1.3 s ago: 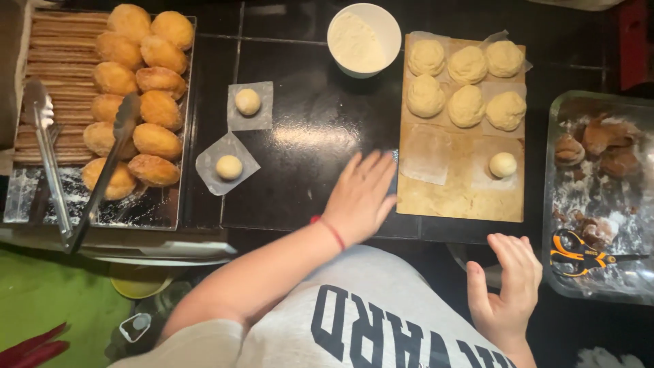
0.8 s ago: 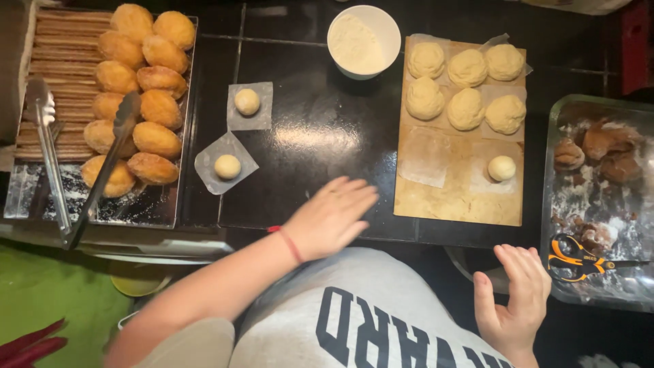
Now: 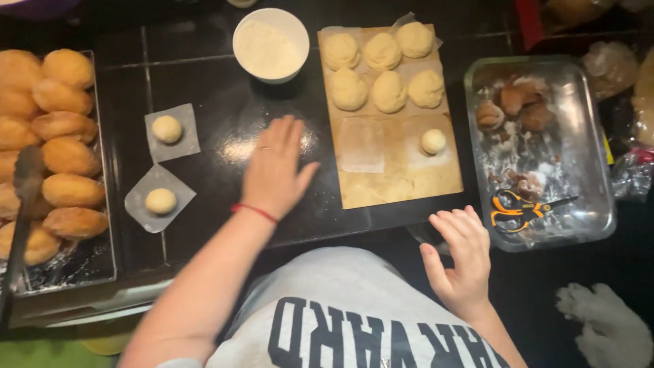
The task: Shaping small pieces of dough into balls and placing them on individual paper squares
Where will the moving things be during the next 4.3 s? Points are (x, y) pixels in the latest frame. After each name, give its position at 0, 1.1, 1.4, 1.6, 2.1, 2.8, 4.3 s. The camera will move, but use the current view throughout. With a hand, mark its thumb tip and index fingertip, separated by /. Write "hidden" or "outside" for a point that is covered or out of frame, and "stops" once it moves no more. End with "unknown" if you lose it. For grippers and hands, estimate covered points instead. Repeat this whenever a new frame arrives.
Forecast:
left hand: (315, 167)/(298, 128) (309, 185)/(296, 145) (321, 241)/(322, 206) (333, 198)/(331, 160) (337, 195)/(333, 168) (316, 239)/(289, 154) (252, 195)/(250, 176)
right hand: (428, 243)/(435, 221) (430, 247)/(438, 226) (432, 250)/(437, 229) (431, 250)/(437, 229) (424, 248)/(430, 227) (392, 243)/(393, 221) (288, 211)/(279, 182)

